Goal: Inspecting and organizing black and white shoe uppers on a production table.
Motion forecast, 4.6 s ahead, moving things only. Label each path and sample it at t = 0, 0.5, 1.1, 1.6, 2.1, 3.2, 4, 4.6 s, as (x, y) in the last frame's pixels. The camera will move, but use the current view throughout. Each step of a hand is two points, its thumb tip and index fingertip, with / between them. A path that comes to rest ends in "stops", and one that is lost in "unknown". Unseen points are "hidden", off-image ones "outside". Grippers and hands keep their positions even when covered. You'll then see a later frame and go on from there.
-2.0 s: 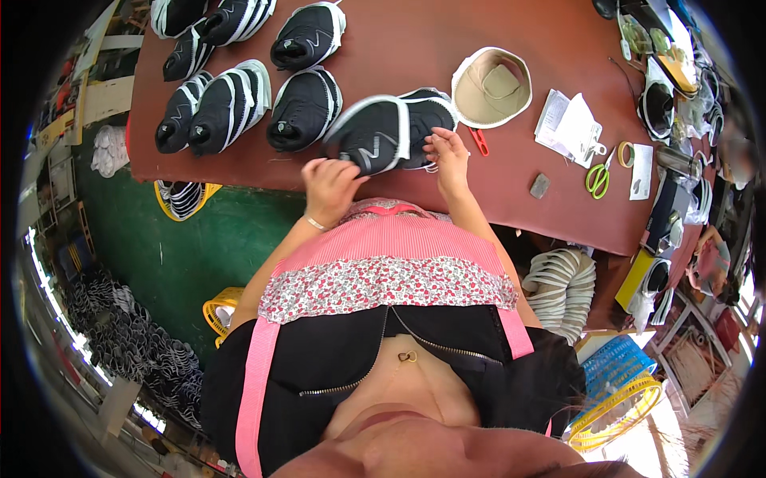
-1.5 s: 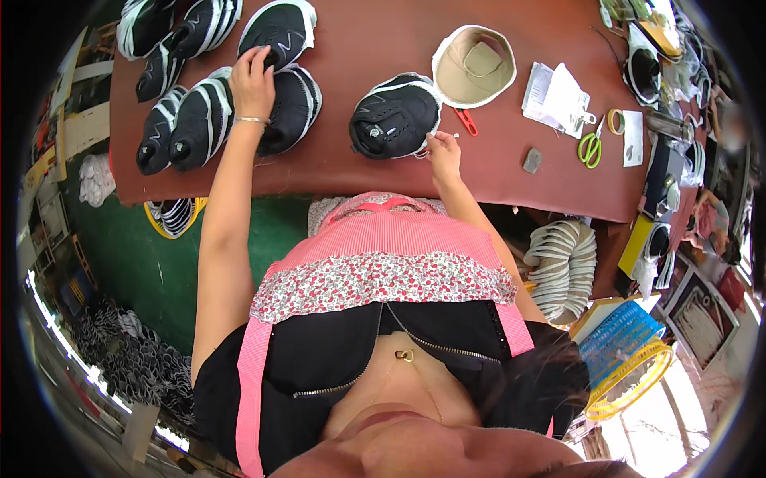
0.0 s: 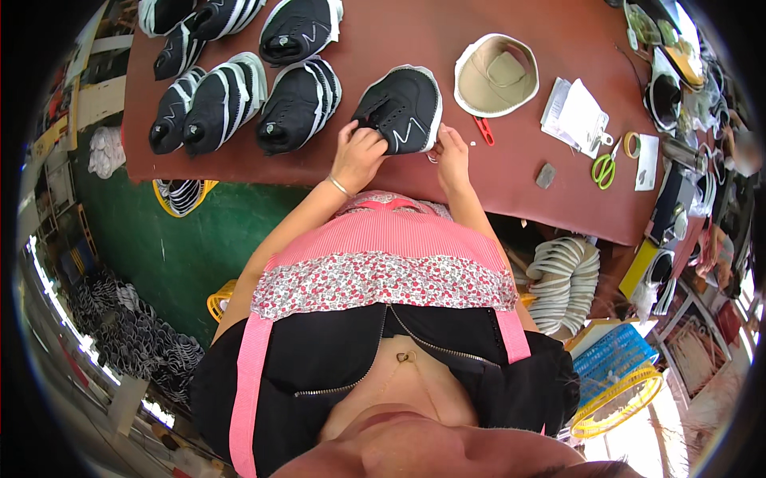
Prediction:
black shoe upper with white trim: (400, 110) (294, 25) stops
short stack of black shoe uppers: (298, 105) (298, 105) (300, 100) (281, 102) hidden hidden hidden hidden
nested stack of black and white shoe uppers: (225, 103) (225, 103) (225, 103) (225, 103) (203, 117) (324, 132) (293, 132) (316, 166)
left hand: (382, 155)/(383, 146) (282, 59)/(276, 49) (306, 145)/(298, 131) (281, 155)/(267, 155) (202, 161)/(188, 156) (277, 115)/(280, 118) (228, 146)/(227, 135) (271, 143)/(279, 144)
right hand: (437, 127)/(431, 127) (430, 131)/(424, 131) (420, 130)/(415, 128) (426, 150)/(425, 128) (427, 164)/(440, 169) (334, 119)/(341, 120) (318, 74)/(356, 59) (336, 195)/(343, 185)

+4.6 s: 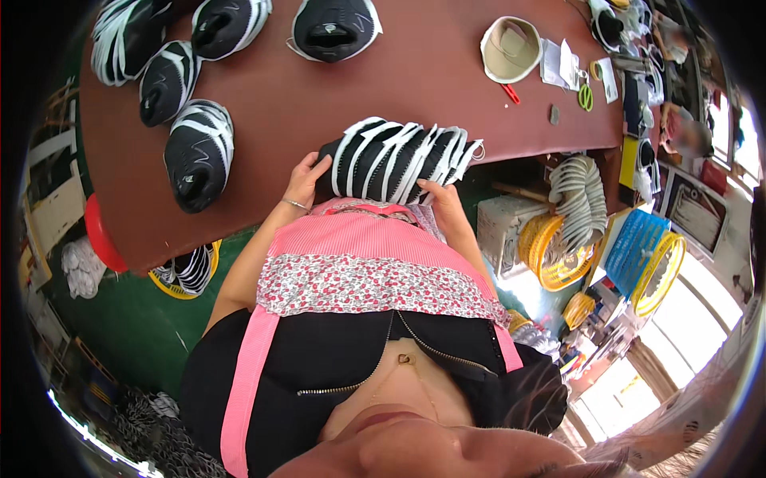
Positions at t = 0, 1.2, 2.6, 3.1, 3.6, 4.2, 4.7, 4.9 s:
nested stack of black and white shoe uppers: (399, 161) (387, 137) (390, 139) (390, 139) (390, 139) (390, 139) (389, 140) (376, 143)
short stack of black shoe uppers: (199, 155) (199, 155) (199, 155) (199, 155) (201, 148) (261, 127) (501, 147) hidden
nested pair of black shoe uppers: hidden (180, 169) (133, 159) (156, 89) hidden hidden hidden hidden
left hand: (328, 156)/(333, 156) (186, 194)/(176, 192) (141, 204)/(122, 204) (155, 111)/(143, 109) (218, 184)/(199, 181) (202, 165)/(218, 152) (303, 123)/(305, 129) (270, 135)/(273, 142)
right hand: (423, 183)/(419, 174) (442, 123)/(463, 122) (305, 142)/(303, 139) (335, 129)/(333, 125) (258, 156)/(259, 153) (238, 187)/(243, 156) (471, 151)/(479, 152) (391, 151)/(390, 141)

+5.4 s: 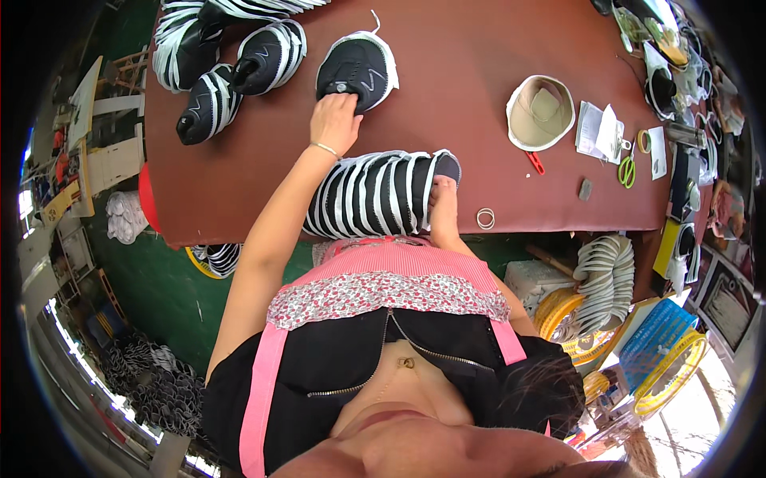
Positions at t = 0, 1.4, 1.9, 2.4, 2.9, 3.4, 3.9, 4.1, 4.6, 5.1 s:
short stack of black shoe uppers: (209, 104) (209, 104) (209, 104) (218, 97) (230, 108) (405, 91) hidden hidden hidden hidden
nested stack of black and white shoe uppers: (269, 56) (257, 86) (305, 120) (297, 111) (297, 111) (333, 118) (336, 113) (332, 112) stops
left hand: (358, 116)/(355, 97) (241, 111)/(251, 102) (256, 120)/(242, 110) (229, 125)/(217, 119) (203, 129)/(221, 110) (295, 85)/(291, 85) (263, 115)/(273, 122) (258, 127)/(268, 124) (273, 136)/(275, 110) (304, 113)/(288, 92)
right hand: (444, 180)/(432, 178) (295, 63)/(300, 58) (333, 102)/(355, 86) (250, 93)/(257, 103) (221, 160)/(232, 118) (385, 111)/(408, 100) (350, 123)/(362, 110) (364, 114)/(377, 101) (401, 92)/(399, 100) (386, 113)/(390, 126)

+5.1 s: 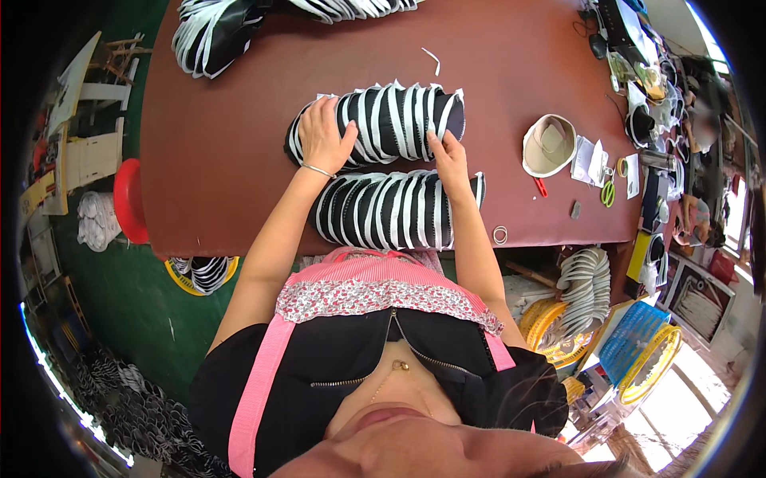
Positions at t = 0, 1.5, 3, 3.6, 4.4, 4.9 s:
nested stack of black and white shoe uppers: (393, 210) (393, 210) (402, 202) (407, 204) (413, 196) (417, 193)
left hand: (351, 123)/(338, 98) (392, 128)/(413, 105) (386, 209)/(412, 196) (432, 208)/(464, 194) (410, 186)/(429, 168) (403, 186)/(423, 162)
right hand: (431, 134)/(431, 147) (467, 146)/(461, 141) (472, 223)/(470, 219) (463, 218)/(463, 211) (498, 207)/(496, 203) (542, 235)/(540, 229)

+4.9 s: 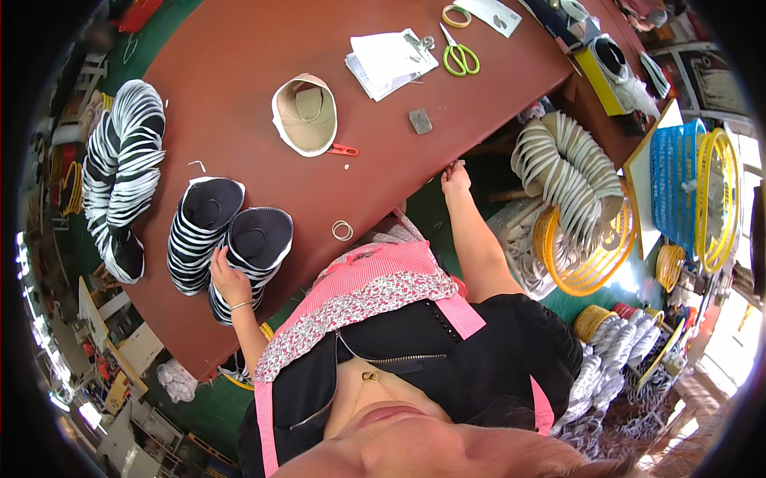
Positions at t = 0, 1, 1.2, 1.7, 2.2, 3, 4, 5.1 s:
nested stack of black and white shoe uppers: (250, 261) (260, 264) (256, 268) (253, 267) (246, 272) (247, 271) (237, 275) (253, 268)
left hand: (230, 270)/(223, 247) (231, 304)/(237, 303) (230, 295)/(241, 290) (229, 293)/(241, 287) (225, 299)/(235, 287) (228, 292)/(240, 282) (254, 292)/(229, 256) (272, 277)/(259, 273)
right hand: (459, 160)/(453, 156) (266, 248)/(260, 238) (267, 243)/(261, 229) (272, 239)/(267, 227) (271, 244)/(264, 234) (263, 242)/(261, 236) (246, 252)/(244, 247) (265, 244)/(260, 234)

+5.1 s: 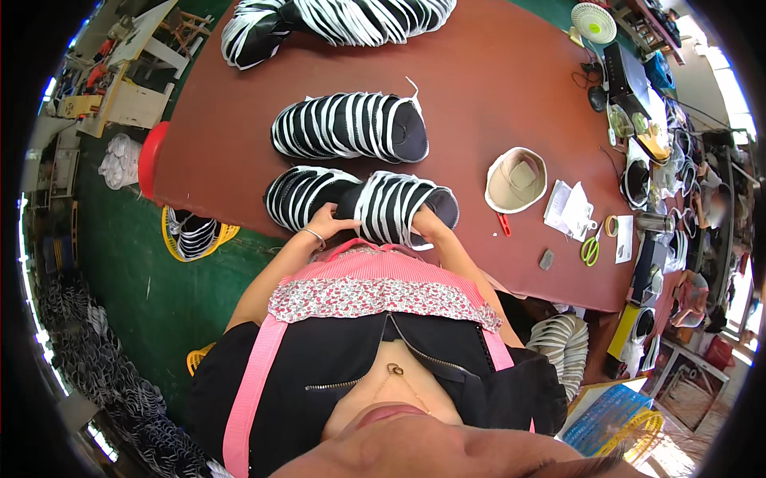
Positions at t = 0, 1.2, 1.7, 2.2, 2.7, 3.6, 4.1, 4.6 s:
nested stack of black and white shoe uppers: (363, 206) (388, 225) (383, 230) (375, 217) (376, 212) (360, 200) stops
pale pink tying strip: hidden (518, 293) (510, 294) (518, 300) (511, 296) (479, 273) (476, 273) (464, 257)
left hand: (357, 225)/(338, 205) (373, 241)/(387, 233) (380, 244)/(388, 236) (357, 217)/(379, 230) (369, 206)/(391, 228) (334, 175)/(323, 195) (326, 194)/(327, 194) (406, 229)/(408, 221)
right hand: (395, 205)/(392, 191) (420, 235)/(407, 235) (419, 240)/(408, 231) (434, 213)/(412, 217) (432, 210)/(409, 215) (377, 211)/(385, 191) (388, 206)/(404, 190) (399, 211)/(413, 201)

